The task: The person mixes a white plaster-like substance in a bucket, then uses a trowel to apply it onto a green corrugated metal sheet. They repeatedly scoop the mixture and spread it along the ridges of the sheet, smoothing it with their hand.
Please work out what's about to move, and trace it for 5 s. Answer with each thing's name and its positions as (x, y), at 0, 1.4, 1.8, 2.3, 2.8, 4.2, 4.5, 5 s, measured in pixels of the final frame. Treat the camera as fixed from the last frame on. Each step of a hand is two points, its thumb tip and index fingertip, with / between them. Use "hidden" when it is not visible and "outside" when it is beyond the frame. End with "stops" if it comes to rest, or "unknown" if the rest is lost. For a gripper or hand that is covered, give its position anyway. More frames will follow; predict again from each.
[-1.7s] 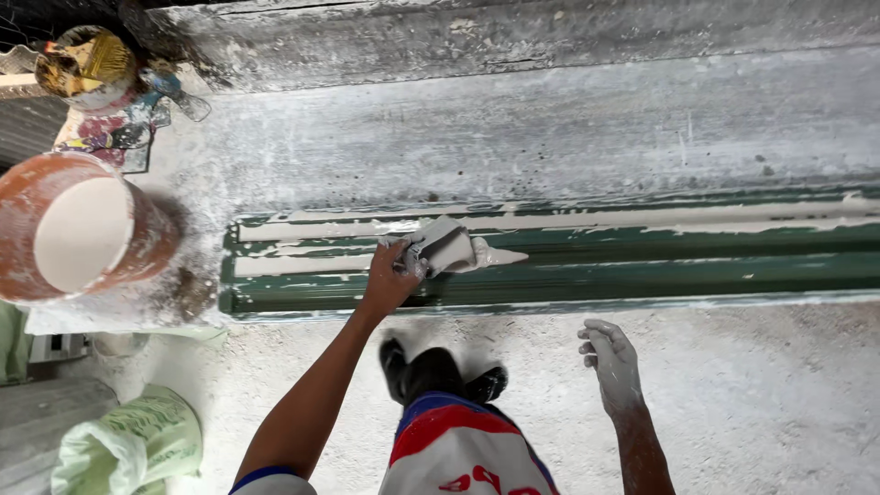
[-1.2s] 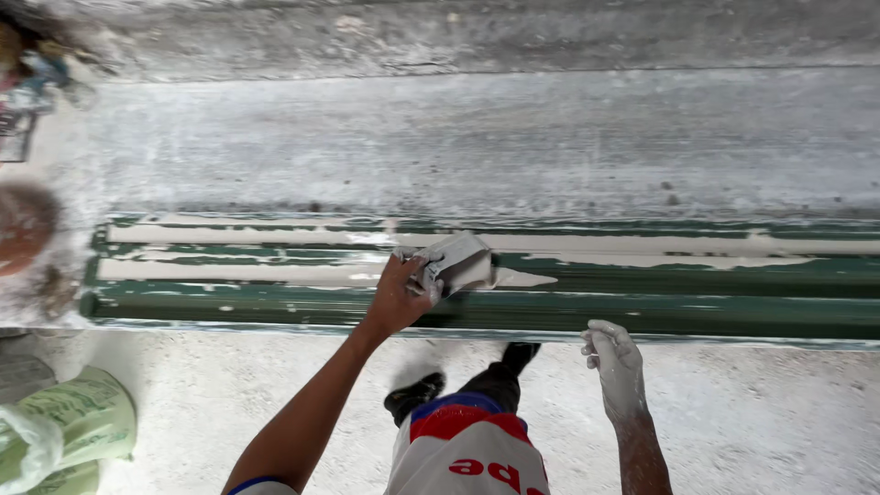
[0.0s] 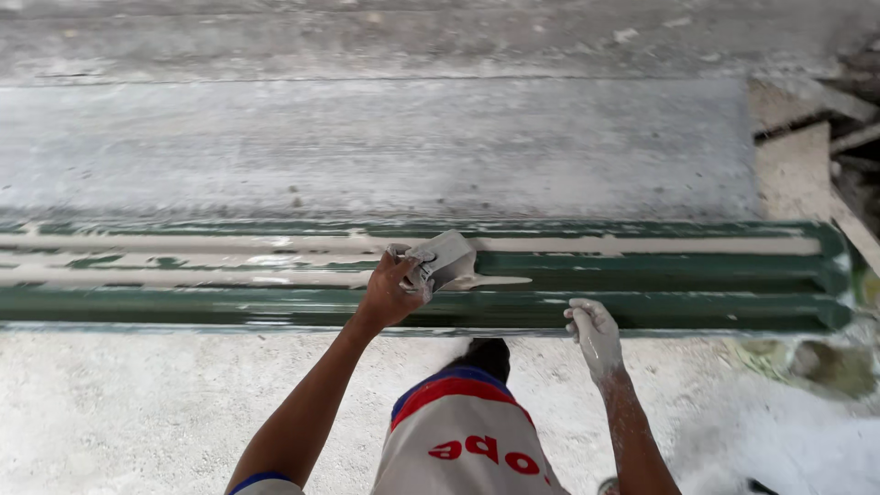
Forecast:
grey plastic scoop: (441, 261) (748, 236) (773, 236) (676, 246) (527, 251) (53, 355) outside outside
left hand: (425, 289)/(417, 257) (743, 272)/(735, 235) (776, 273)/(762, 237) (695, 278)/(669, 252) (555, 280)/(539, 264) (99, 371)/(74, 364) outside outside
right hand: (577, 316)/(570, 306) (761, 276)/(750, 268) (771, 259)/(756, 253) (755, 256)/(742, 251) (680, 238)/(668, 236) (224, 271)/(220, 271) (125, 296)/(126, 295) outside

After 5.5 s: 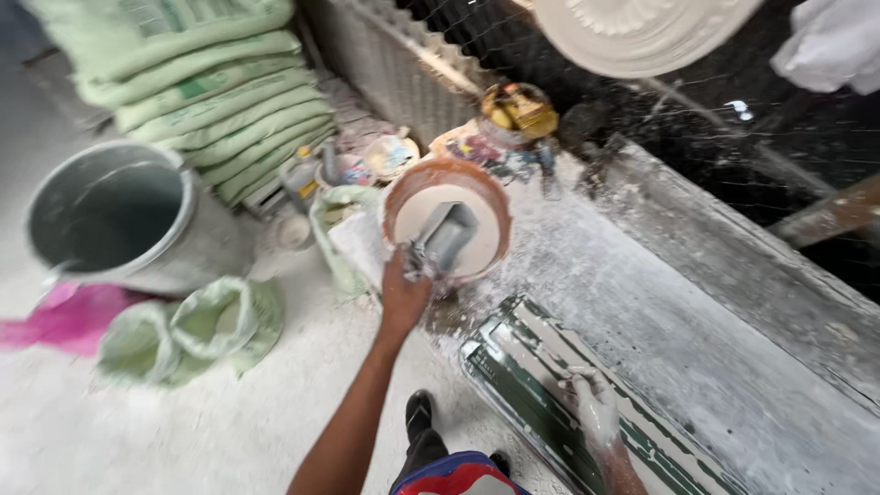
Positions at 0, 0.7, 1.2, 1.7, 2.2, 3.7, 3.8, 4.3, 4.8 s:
grey plastic scoop: (444, 238) (468, 239) (470, 230) (450, 215) (494, 294) (453, 336) (451, 335) (473, 348) (512, 389)
left hand: (434, 262)/(409, 241) (460, 245)/(475, 227) (454, 217)/(456, 209) (426, 213)/(437, 205) (460, 290)/(470, 281) (429, 332)/(435, 313) (430, 332)/(436, 314) (450, 343)/(456, 320) (489, 380)/(497, 357)
right hand: (579, 377)/(571, 371) (578, 398)/(573, 390) (579, 395)/(573, 387) (599, 392)/(592, 386) (627, 455)/(618, 448) outside outside outside outside

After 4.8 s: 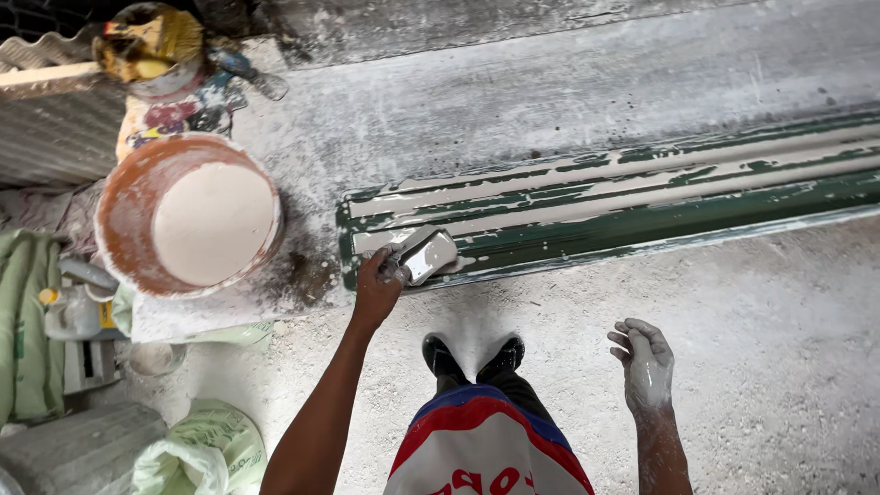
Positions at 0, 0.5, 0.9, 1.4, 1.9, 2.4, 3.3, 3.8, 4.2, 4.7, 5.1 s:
grey plastic scoop: (425, 256) (488, 236) (553, 213) (652, 194) (730, 164) (879, 134) outside outside outside outside outside
left hand: (405, 271)/(392, 252) (468, 248)/(457, 224) (533, 224)/(522, 201) (633, 202)/(630, 180) (713, 174)/(705, 149) (858, 138)/(857, 113) outside outside outside outside outside
right hand: (633, 333)/(628, 324) (676, 362)/(671, 351) (762, 347)/(755, 335) (862, 350)/(853, 341) outside outside outside outside outside outside outside

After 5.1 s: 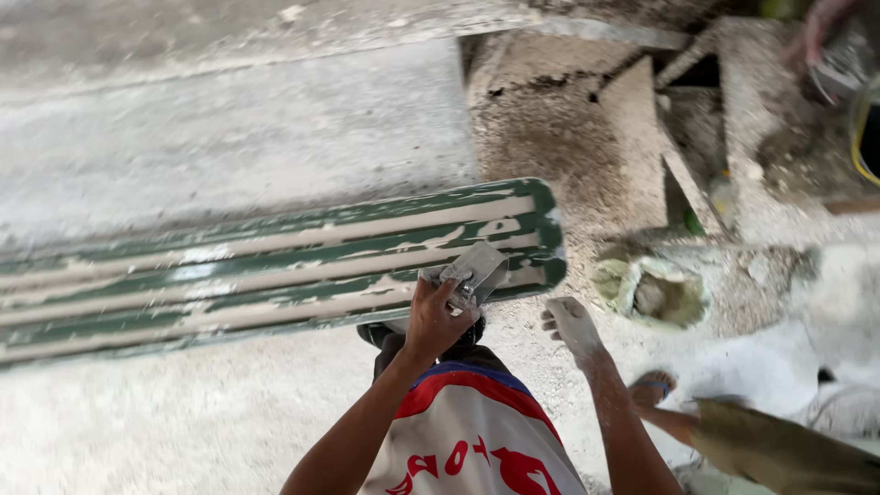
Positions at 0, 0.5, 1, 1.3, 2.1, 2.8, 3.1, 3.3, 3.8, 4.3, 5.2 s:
grey plastic scoop: (474, 272) (348, 330) (143, 379) (20, 413) outside outside outside outside outside outside outside
left hand: (471, 307)/(459, 277) (365, 354)/(342, 333) (189, 389)/(149, 378) (76, 416)/(34, 408) outside outside outside outside outside outside outside
right hand: (549, 304)/(547, 308) (488, 306)/(487, 308) (321, 333)/(322, 333) (223, 351)/(224, 350) (22, 370)/(26, 368) outside outside outside outside outside outside

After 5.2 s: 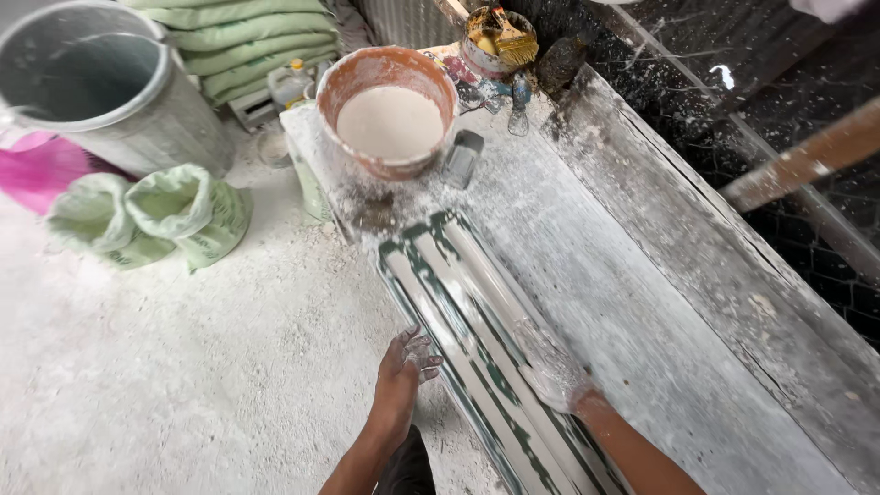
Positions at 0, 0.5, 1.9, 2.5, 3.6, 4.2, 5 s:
left hand: (413, 362)/(416, 330) outside outside outside outside outside outside
right hand: (519, 366)/(518, 327) outside outside outside outside outside outside

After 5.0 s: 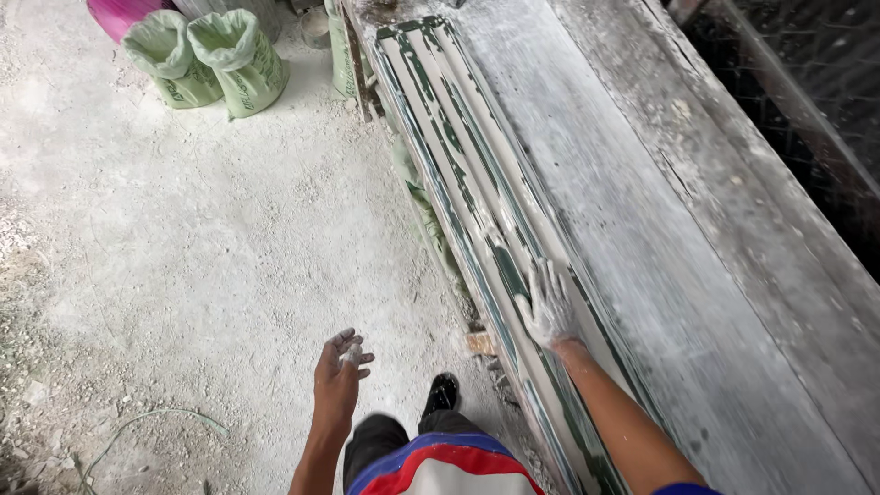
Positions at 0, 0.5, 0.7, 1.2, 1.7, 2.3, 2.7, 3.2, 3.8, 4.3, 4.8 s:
left hand: (356, 346)/(353, 333) (327, 204)/(333, 194) (316, 153)/(323, 149) (326, 123)/(332, 121) (344, 176)/(350, 167) (400, 319)/(400, 304) (415, 448)/(414, 427) outside outside outside outside
right hand: (518, 296)/(535, 261) (433, 141)/(443, 104) (416, 97)/(421, 69) (400, 79)/(409, 54) (431, 162)/(437, 133) (502, 335)/(512, 299) (553, 442)/(557, 405) outside outside outside outside

